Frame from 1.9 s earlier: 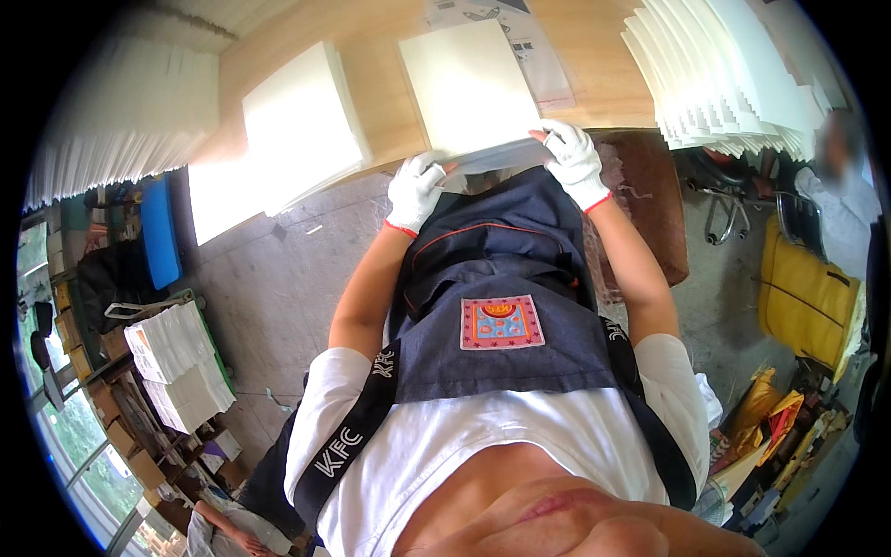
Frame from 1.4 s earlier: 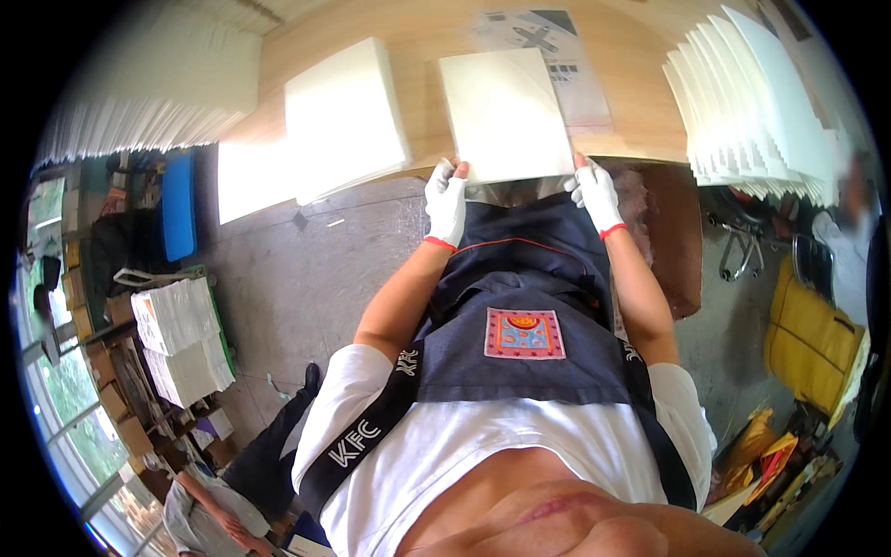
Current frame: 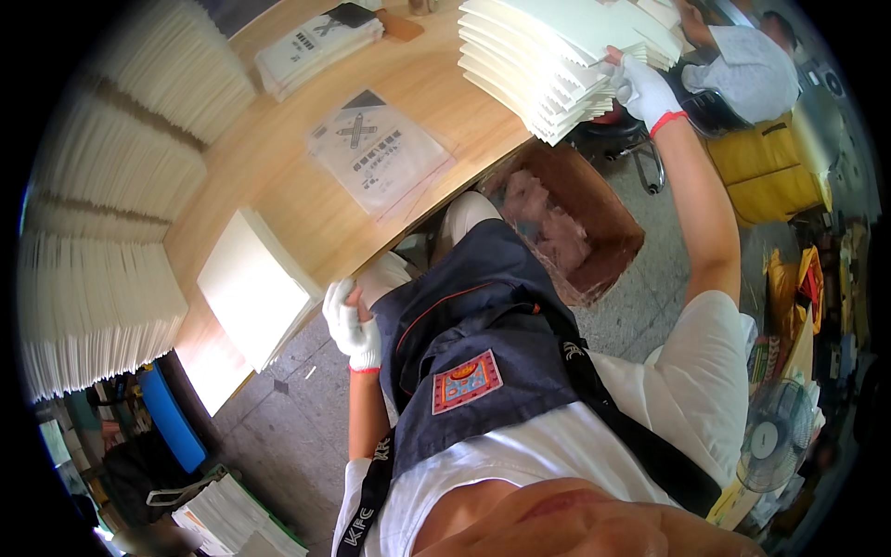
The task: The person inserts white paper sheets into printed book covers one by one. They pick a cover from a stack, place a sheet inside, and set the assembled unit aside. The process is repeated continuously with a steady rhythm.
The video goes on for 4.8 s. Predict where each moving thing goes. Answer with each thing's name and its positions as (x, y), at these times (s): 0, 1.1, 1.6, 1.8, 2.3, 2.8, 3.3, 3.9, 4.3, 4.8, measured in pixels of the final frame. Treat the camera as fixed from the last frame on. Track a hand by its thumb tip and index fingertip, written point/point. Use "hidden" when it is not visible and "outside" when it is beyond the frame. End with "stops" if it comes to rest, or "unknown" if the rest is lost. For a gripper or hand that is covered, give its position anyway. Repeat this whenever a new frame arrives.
white paper sheets: (568, 21) (469, 213) (452, 190) (443, 198) (422, 230) (398, 213) (369, 191) (371, 199) (366, 207) (358, 214)
clear printed plastic sleeve: (377, 153) (373, 151) (365, 153) (362, 159) (374, 200) (383, 200) (373, 198) (378, 205) (367, 209) (358, 214)
left hand: (359, 296)/(358, 287) (372, 207)/(372, 194) (363, 208)/(370, 189) (374, 219)/(348, 210) (420, 239)/(418, 231) (427, 260)/(423, 259) (391, 273)/(396, 272) (378, 295)/(374, 289) (376, 281)/(369, 287) (343, 277)/(343, 278)
right hand: (612, 48)/(603, 54) (539, 218)/(524, 209) (502, 226)/(501, 226) (491, 239)/(488, 241) (473, 277)/(466, 269) (440, 257)/(437, 254) (407, 255)/(411, 253) (550, 182)/(538, 179) (440, 223)/(437, 213) (430, 219)/(437, 226)

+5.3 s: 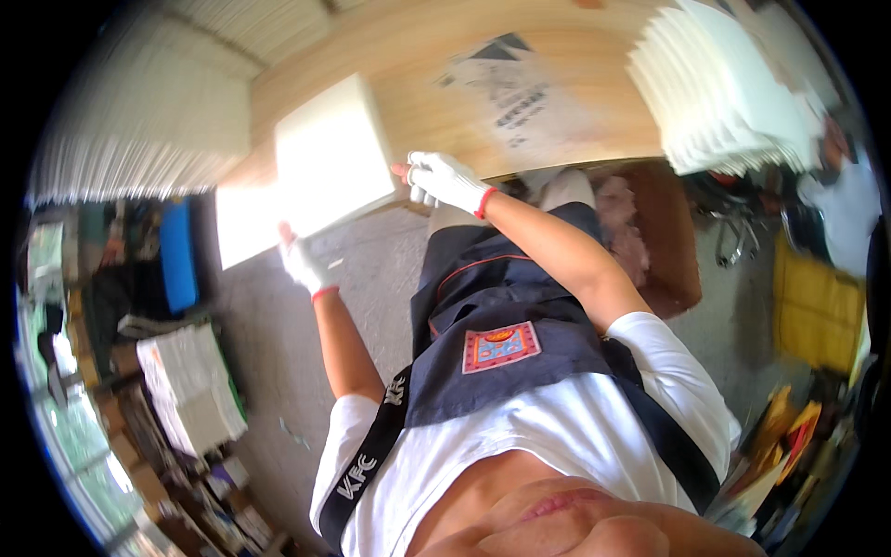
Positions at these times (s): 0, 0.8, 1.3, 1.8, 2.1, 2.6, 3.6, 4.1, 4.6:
white paper sheets: hidden (745, 80) (760, 78) (593, 198) (584, 181) (585, 200) (571, 175) (559, 177) (519, 157)
clear printed plastic sleeve: (515, 102) (523, 100) (514, 100) (513, 101) (508, 100) (506, 102) (500, 99) (494, 103) (506, 136)
left hand: (288, 233)/(287, 221) (540, 180)/(537, 150) (526, 159)/(521, 139) (501, 163)/(507, 139) (481, 153)/(488, 140) (476, 160)/(479, 141) (469, 147)/(481, 133) (494, 162)/(454, 147) (529, 214)/(532, 210)
right hand: (406, 166)/(414, 182) (779, 130)/(768, 118) (784, 136)/(774, 123) (658, 233)/(645, 216) (641, 229)/(632, 211) (654, 248)/(638, 226) (617, 234)/(612, 226) (587, 240)/(584, 234) (544, 220)/(545, 211)

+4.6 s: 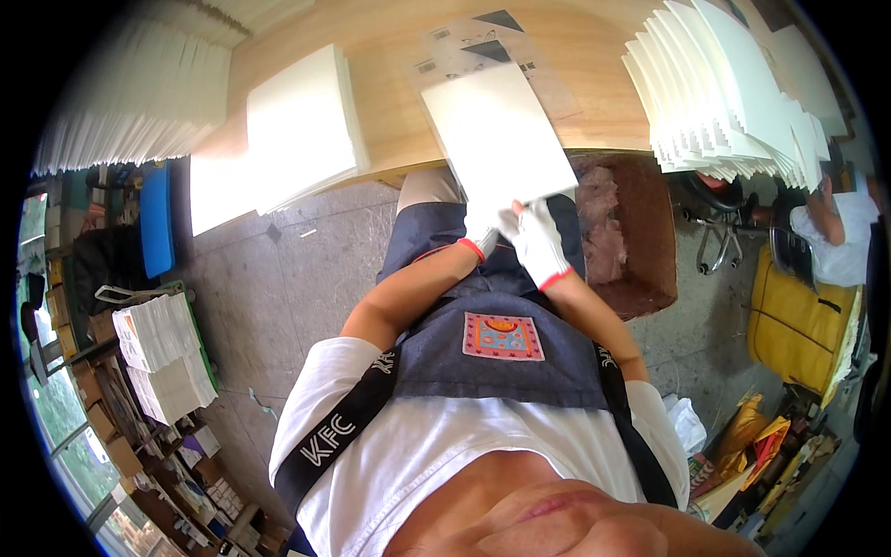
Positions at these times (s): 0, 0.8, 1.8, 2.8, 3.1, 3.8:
white paper sheets: (497, 136) (480, 104) (468, 116) (301, 126) stops
clear printed plastic sleeve: (486, 114) (481, 112) (468, 116) (301, 126) stops
white paper sheets: hidden hidden hidden (752, 96) (752, 97) (632, 133)
clear printed plastic sleeve: (529, 64) (529, 64) (529, 64) (529, 64) (529, 64) (502, 68)
left hand: (502, 196)/(505, 192) (447, 188)/(453, 191) (421, 167)/(424, 168) (366, 221)/(365, 204) (419, 196)/(424, 186) (496, 129)/(489, 115)
right hand: (516, 203)/(518, 195) (491, 198)/(491, 193) (541, 156)/(537, 170) (761, 165)/(746, 152) (776, 143)/(765, 136) (714, 205)/(707, 169)

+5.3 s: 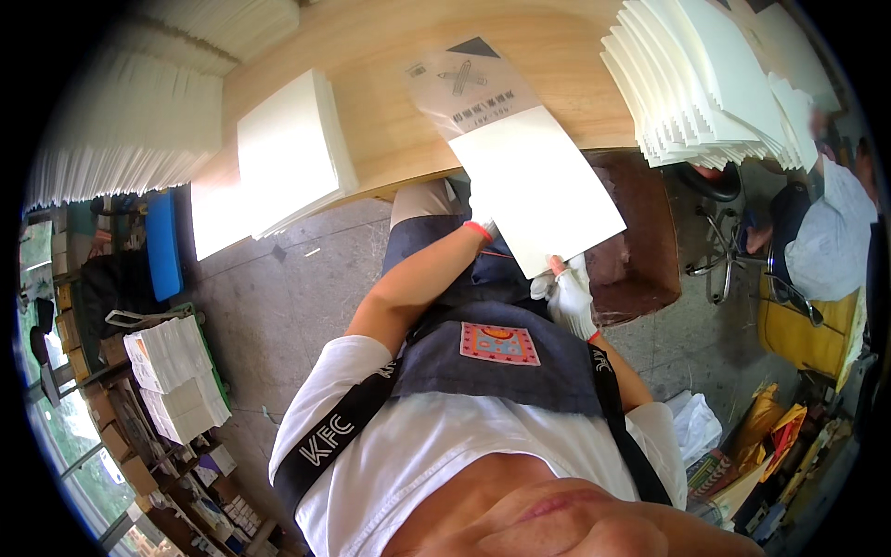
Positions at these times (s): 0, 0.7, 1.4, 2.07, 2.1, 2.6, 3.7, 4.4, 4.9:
white paper sheets: (539, 187) (489, 167) (461, 108) (456, 113) (455, 114) (457, 115) (449, 108) (294, 143) (293, 71)
clear printed plastic sleeve: (482, 106) (448, 111) (462, 116) (456, 123) (456, 124) (458, 124) (448, 108) (293, 143) (293, 71)
left hand: (503, 175)/(509, 173) (473, 189)/(479, 189) (482, 194)/(487, 198) (433, 205)/(440, 202) (433, 206)/(439, 203) (436, 202)/(439, 208) (419, 159)/(416, 143) (271, 217)/(258, 199) (370, 70)/(373, 32)
right hand: (554, 255)/(552, 245) (511, 244)/(511, 228) (472, 160)/(472, 174) (470, 198)/(471, 194) (478, 193)/(480, 192) (590, 162)/(585, 164) (521, 135)/(526, 148) (397, 127)/(398, 102) (488, 21)/(498, 19)

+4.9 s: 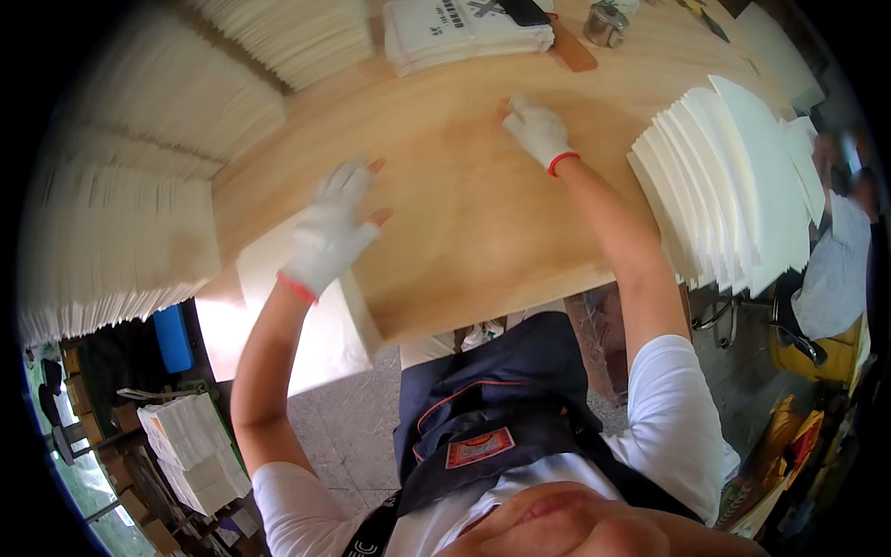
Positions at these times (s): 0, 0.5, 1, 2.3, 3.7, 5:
black phone: (523, 11) (546, 18) (564, 25) (588, 43) stops
left hand: (382, 217)/(379, 165) (502, 171)/(510, 141) (498, 135)/(491, 105) (424, 92)/(394, 68) (424, 84)/(399, 57) (385, 88)/(386, 86)
right hand: (504, 118)/(513, 112) (509, 29)/(533, 6) (565, 37)/(587, 33) (440, 39)/(441, 25) (442, 45)/(438, 34) (416, 82)/(419, 74)

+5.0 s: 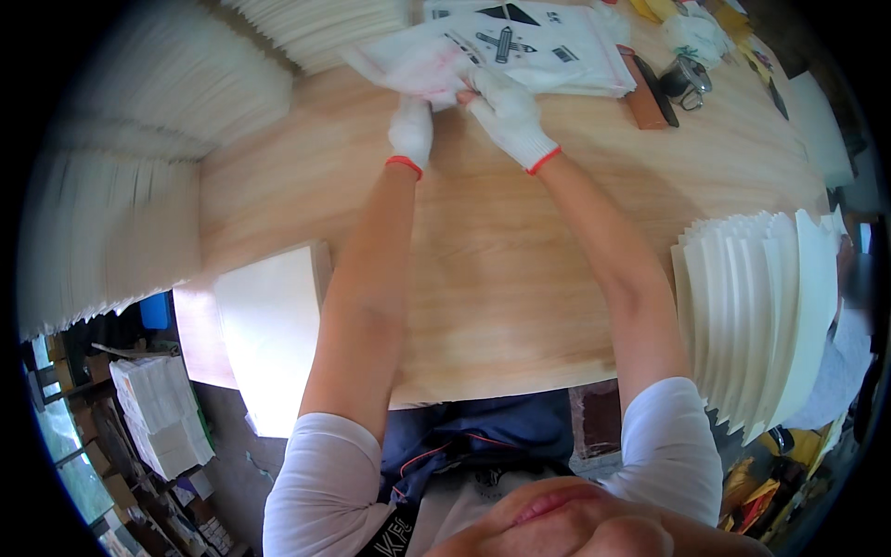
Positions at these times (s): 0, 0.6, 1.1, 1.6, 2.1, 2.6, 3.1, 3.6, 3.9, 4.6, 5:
bunch of printed plastic sleeves: (415, 63) (421, 24) (490, 482) (523, 537) (475, 510) (449, 539) stops
white paper sheets: hidden hidden hidden (800, 325) (795, 304) (780, 370) (551, 356) (538, 379) (528, 407) (489, 304) (486, 310)
clear printed plastic sleeve: hidden hidden (462, 255) (471, 262) (466, 258) (463, 265) (466, 266) (468, 297) (472, 275) (491, 314) (487, 320)
left hand: (424, 93)/(425, 89) (354, 16)/(349, 35) (511, 308)/(517, 277) (495, 329)/(502, 296) (445, 310)/(455, 288) (429, 322)/(430, 309) (425, 315)/(429, 307) (459, 358)/(420, 331) (514, 357)/(521, 332) (455, 383)/(460, 374) (444, 384)/(449, 378)
right hand: (464, 99)/(470, 90) (526, 258)/(533, 223) (586, 423)/(576, 411) (775, 379)/(771, 362) (791, 367)/(788, 351) (764, 432)/(767, 418) (598, 403)/(594, 383) (569, 431)/(567, 420) (558, 458)/(552, 446) (493, 398)/(488, 385) (509, 393)/(506, 389)

